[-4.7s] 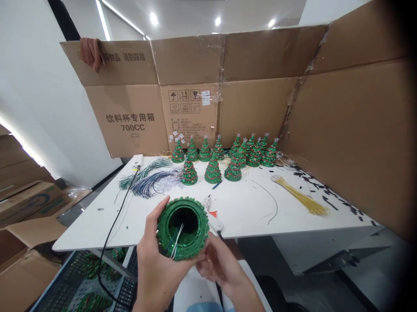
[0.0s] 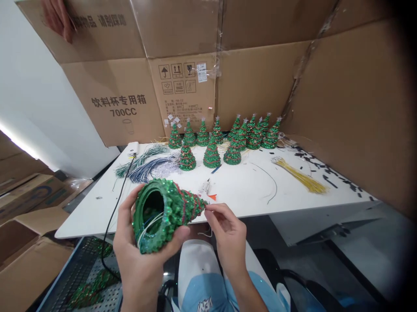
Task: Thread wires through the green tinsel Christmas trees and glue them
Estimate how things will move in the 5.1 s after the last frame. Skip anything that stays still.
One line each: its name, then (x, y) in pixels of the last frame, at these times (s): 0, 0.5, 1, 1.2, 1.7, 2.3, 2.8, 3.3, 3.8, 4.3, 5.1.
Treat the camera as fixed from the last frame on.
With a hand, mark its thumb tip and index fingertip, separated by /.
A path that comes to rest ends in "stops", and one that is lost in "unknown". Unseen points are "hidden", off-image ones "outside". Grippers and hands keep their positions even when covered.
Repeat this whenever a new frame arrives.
green Christmas tree with red garland: (169, 212) (168, 207) (174, 216) (181, 228) (193, 233) (195, 234) (194, 231) (189, 229) (193, 230) (196, 231) (199, 234)
thin white and green wires: (150, 227) (206, 247) (158, 228) (172, 242) (187, 246) (189, 248) (187, 244) (183, 242) (187, 244) (189, 245) (192, 247)
left hand: (185, 217)/(142, 185) (166, 208)/(143, 185) (194, 225)/(147, 186) (207, 234)/(157, 191) (213, 239)/(167, 196) (214, 240)/(170, 196) (214, 242)/(168, 195) (216, 240)/(164, 196) (220, 243)/(167, 196) (219, 243)/(169, 197) (221, 245)/(171, 197)

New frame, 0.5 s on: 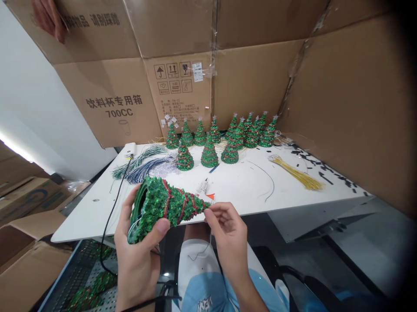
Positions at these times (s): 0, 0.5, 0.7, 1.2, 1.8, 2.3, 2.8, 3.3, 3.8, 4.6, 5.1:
green Christmas tree with red garland: (164, 208) (170, 216) (177, 228) (190, 233) (192, 234) (190, 231) (186, 229) (190, 230) (192, 231) (195, 234) (195, 235)
thin white and green wires: (203, 247) (155, 229) (168, 242) (184, 247) (186, 248) (184, 244) (180, 243) (184, 244) (186, 245) (189, 247) (184, 248)
left hand: (162, 208)/(139, 186) (191, 225)/(143, 187) (204, 234)/(153, 192) (210, 239)/(162, 197) (211, 239)/(165, 197) (211, 242)/(163, 196) (213, 239)/(160, 196) (217, 242)/(162, 197) (216, 242)/(164, 198) (217, 244)/(166, 197) (218, 246)/(168, 198)

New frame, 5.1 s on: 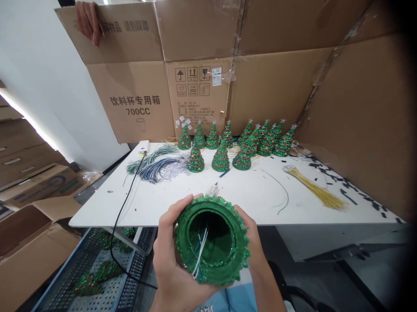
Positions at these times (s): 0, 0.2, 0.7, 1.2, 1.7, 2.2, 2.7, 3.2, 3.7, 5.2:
green Christmas tree with red garland: (212, 239) (209, 238) (209, 235) (218, 230) (228, 222) (234, 218) (235, 216) (229, 217) (227, 217) (225, 215)
thin white and green wires: (201, 251) (199, 250) (198, 249) (206, 241) (221, 248) (225, 232) (219, 223) (217, 223) (218, 229) (265, 218)
left hand: (234, 254)/(188, 199) (230, 251)/(185, 198) (231, 243)/(185, 197) (222, 239)/(207, 196) (205, 245)/(215, 207) (224, 243)/(211, 228) (208, 223)/(211, 232) (203, 221)/(212, 221) (206, 221)/(209, 223) (206, 218)/(207, 222)

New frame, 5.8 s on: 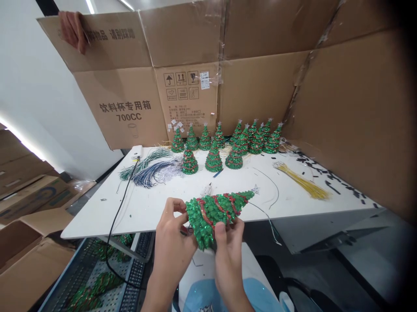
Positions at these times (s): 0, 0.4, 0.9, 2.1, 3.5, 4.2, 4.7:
green Christmas tree with red garland: (216, 214) (214, 215) (214, 217) (228, 219) stops
thin white and green wires: (266, 215) (269, 217) (271, 225) stops
left hand: (195, 224)/(199, 229) (192, 218)/(197, 231) (194, 218)/(199, 226) (205, 223)/(210, 225) (211, 226)/(213, 237) (214, 228)/(217, 237) (212, 230)/(210, 240)

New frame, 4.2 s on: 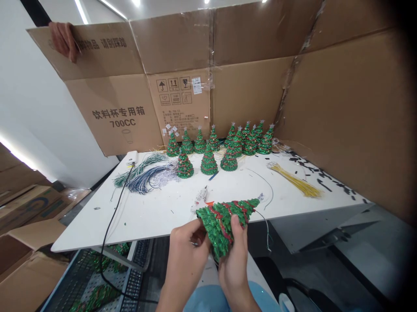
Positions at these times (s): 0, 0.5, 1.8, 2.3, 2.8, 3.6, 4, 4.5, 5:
green Christmas tree with red garland: (225, 222) (222, 223) (225, 220) (223, 222) (224, 223) (227, 224) (229, 228) (232, 230) (228, 227)
thin white and green wires: (266, 223) (264, 223) (267, 223) (253, 222) (264, 220) (281, 230) (282, 232) (305, 251) (300, 250)
left hand: (208, 232)/(211, 241) (207, 234)/(205, 244) (210, 233)/(210, 244) (214, 226)/(217, 230) (209, 233)/(208, 241) (212, 235)/(211, 242) (223, 232)/(220, 236) (223, 232)/(217, 240) (219, 233)/(219, 222)
right hand: (236, 212)/(237, 204) (233, 213)/(236, 204) (237, 211)/(234, 202) (239, 207)/(220, 205) (235, 215)/(235, 203) (235, 218)/(242, 207) (236, 222)/(249, 209) (229, 227)/(250, 213) (224, 224)/(245, 212)

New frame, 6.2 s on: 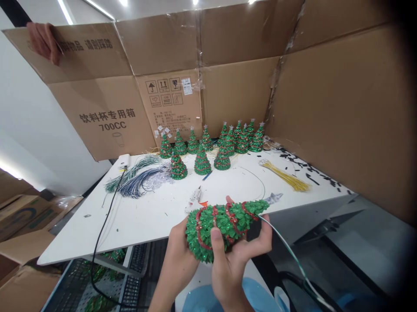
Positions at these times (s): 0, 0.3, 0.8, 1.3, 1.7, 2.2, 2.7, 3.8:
green Christmas tree with red garland: (222, 226) (223, 225) (230, 219) (225, 224) (224, 224) (225, 222) (224, 223) (231, 215)
thin white and green wires: (291, 251) (297, 250) (297, 232) (304, 248) (302, 252) (302, 253) (297, 247) (278, 205)
left hand: (211, 234)/(213, 218) (206, 235)/(212, 230) (206, 231)/(204, 243) (218, 238)/(218, 224) (219, 230)/(221, 219) (216, 227)/(214, 212) (212, 229)/(214, 225) (202, 224)/(205, 233)
right hand: (216, 225)/(260, 215) (219, 221)/(258, 211) (233, 216)/(266, 206) (221, 225)/(261, 211) (218, 224)/(258, 211) (219, 223)/(257, 212) (219, 222)/(257, 211) (235, 210)/(262, 201)

